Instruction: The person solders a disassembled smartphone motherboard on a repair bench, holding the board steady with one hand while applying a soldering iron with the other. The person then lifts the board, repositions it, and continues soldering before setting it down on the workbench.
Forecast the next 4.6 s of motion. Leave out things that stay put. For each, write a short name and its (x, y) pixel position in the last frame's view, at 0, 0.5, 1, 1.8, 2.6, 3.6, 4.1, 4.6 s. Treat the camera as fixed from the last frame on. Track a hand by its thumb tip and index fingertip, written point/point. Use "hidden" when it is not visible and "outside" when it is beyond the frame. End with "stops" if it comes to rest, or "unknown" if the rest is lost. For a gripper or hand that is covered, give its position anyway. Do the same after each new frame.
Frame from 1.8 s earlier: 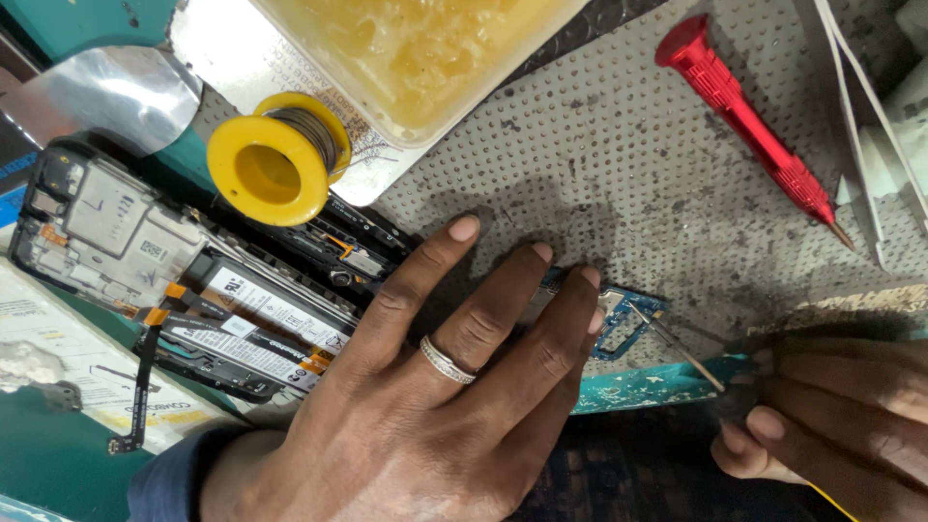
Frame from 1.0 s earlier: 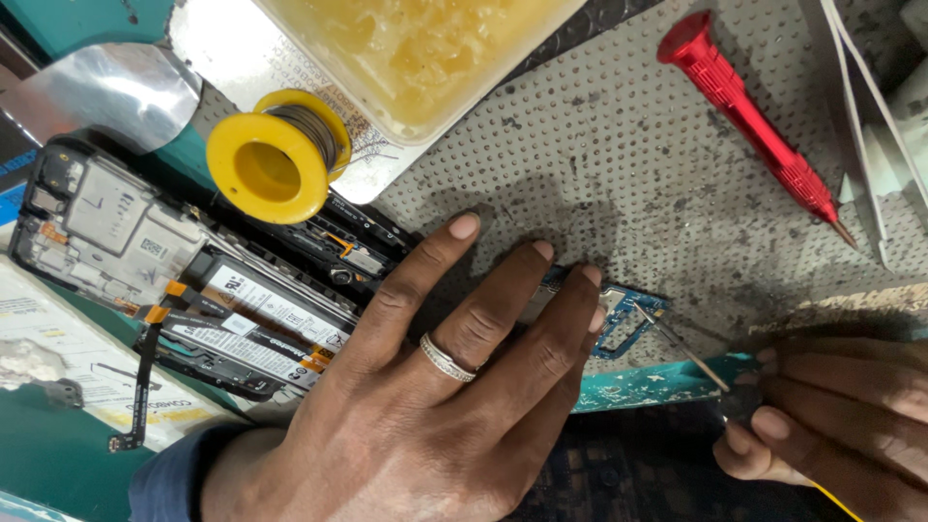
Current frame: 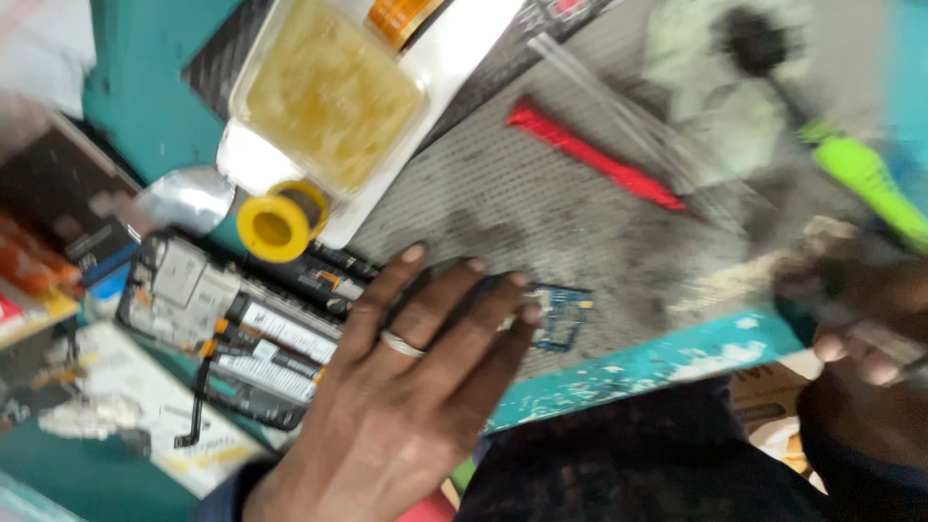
yellow-handled soldering iron: (861, 334) outside (790, 450) (734, 418) (730, 413) stops
blue smartphone motherboard: (536, 312) (541, 387) (537, 420) (524, 337) (533, 331) stops
left hand: (492, 381)/(521, 317) (591, 431)/(512, 318) (511, 404)/(571, 362) (534, 379)/(577, 316) (554, 387)/(585, 324) (557, 387)/(589, 327) stops
right hand: (885, 346)/(848, 331) outside (764, 432)/(782, 420) (741, 448)/(714, 416) (721, 442)/(712, 415) (728, 437)/(723, 414) stops

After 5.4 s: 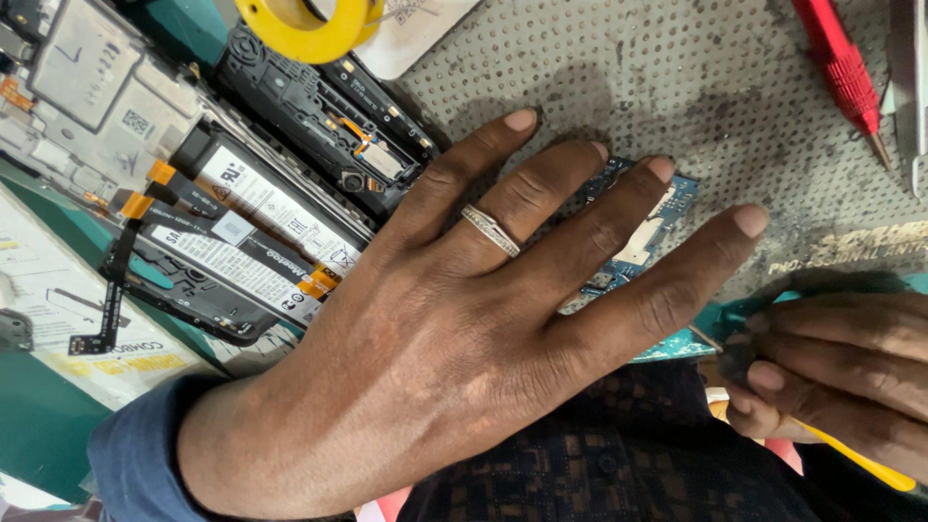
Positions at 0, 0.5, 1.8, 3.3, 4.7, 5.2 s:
yellow-handled soldering iron: (753, 373) (756, 370) (756, 374) (818, 407) (725, 405) (723, 386)
blue smartphone motherboard: (634, 232) (636, 233) (636, 232) (637, 236) (608, 300) (619, 259)
left hand: (646, 309)/(739, 234) (644, 311)/(739, 232) (648, 310)/(738, 228) (638, 310)/(737, 231) (589, 320)/(741, 259) (611, 307)/(730, 241)
right hand: (736, 392)/(748, 372) (744, 387)/(755, 374) (751, 385)/(763, 375) (810, 395)/(813, 375) (702, 396)/(724, 387) (706, 396)/(708, 386)

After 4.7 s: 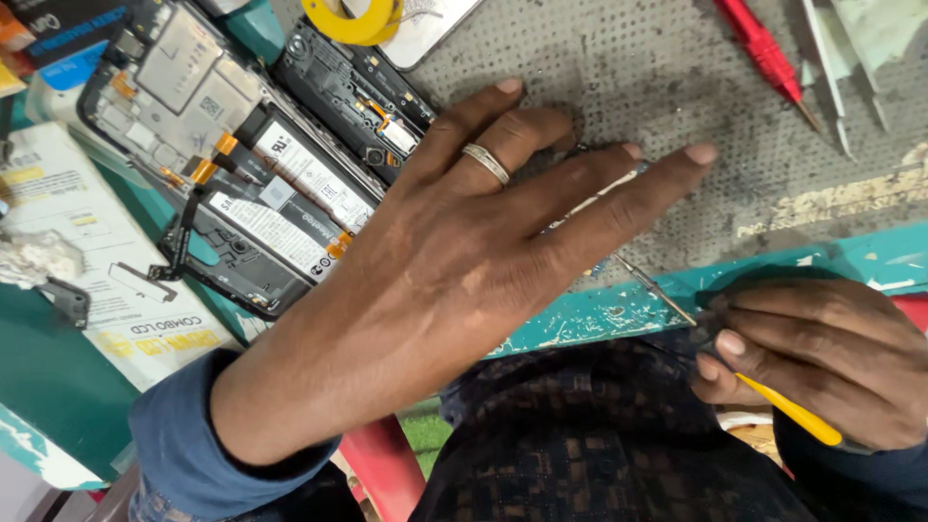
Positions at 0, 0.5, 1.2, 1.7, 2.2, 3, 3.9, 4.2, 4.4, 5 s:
blue smartphone motherboard: (594, 207) (603, 182) (605, 183) (606, 186) stops
left hand: (581, 237)/(696, 145) (600, 230)/(693, 149) (622, 235)/(698, 152) (621, 238)/(697, 161) (620, 236)/(697, 160) (626, 227)/(701, 165) stops
right hand: (701, 353)/(719, 335) (706, 358)/(704, 339) (721, 362)/(718, 350) (718, 365)/(720, 355) (723, 367)/(724, 355) (709, 361)/(715, 350) (716, 355)/(726, 353) (714, 358)/(721, 352) (712, 366)/(719, 354) (710, 354)/(721, 347)

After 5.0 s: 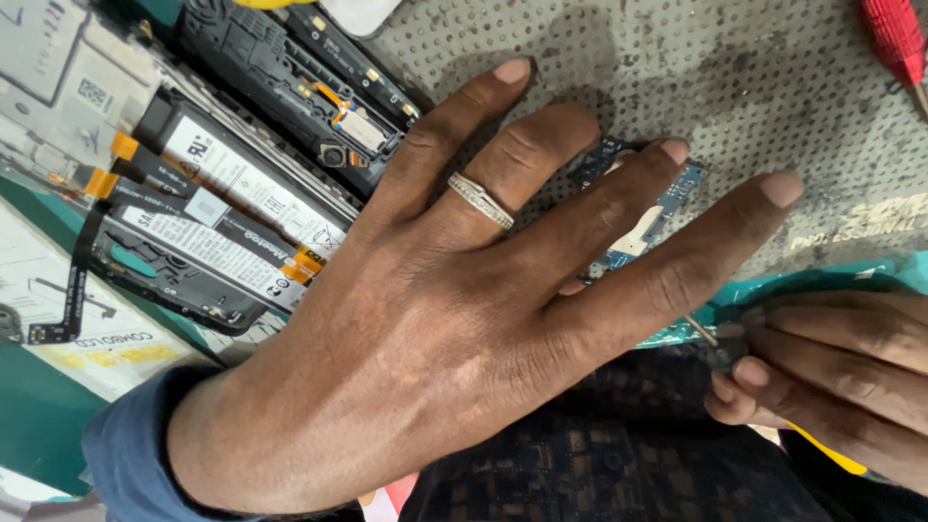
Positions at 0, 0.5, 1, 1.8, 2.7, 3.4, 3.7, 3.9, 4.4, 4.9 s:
left hand: (657, 275)/(762, 209) (663, 279)/(762, 210) (662, 283)/(755, 208) (662, 283)/(755, 210) (666, 286)/(763, 213) (673, 283)/(761, 215) (671, 286)/(761, 214) stops
right hand: (726, 367)/(740, 368) (731, 370)/(743, 372) (742, 387)/(748, 379) (737, 380)/(746, 375) (752, 394)/(764, 391) (725, 391)/(743, 381) (727, 390)/(745, 382) (720, 387)/(744, 378) (717, 381)/(739, 383) (716, 380)/(739, 379)

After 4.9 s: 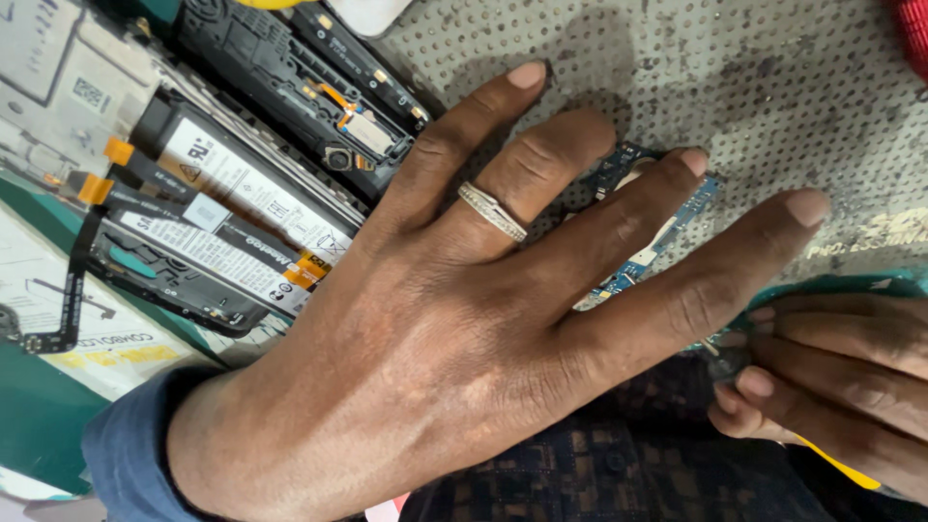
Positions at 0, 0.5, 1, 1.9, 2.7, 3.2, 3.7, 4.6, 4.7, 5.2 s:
right hand: (721, 388)/(745, 389) (732, 393)/(748, 393) (729, 392)/(750, 392) (733, 406)/(751, 395) (727, 405)/(744, 392) (716, 396)/(745, 387) stops

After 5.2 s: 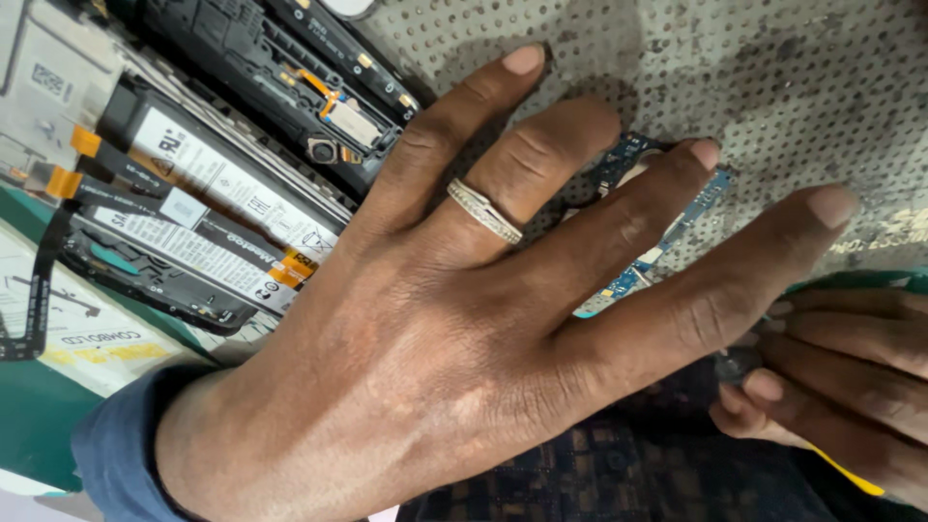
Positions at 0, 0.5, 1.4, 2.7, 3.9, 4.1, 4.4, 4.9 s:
yellow-handled soldering iron: (748, 377) (749, 378) (740, 376) (740, 376) (735, 372) stops

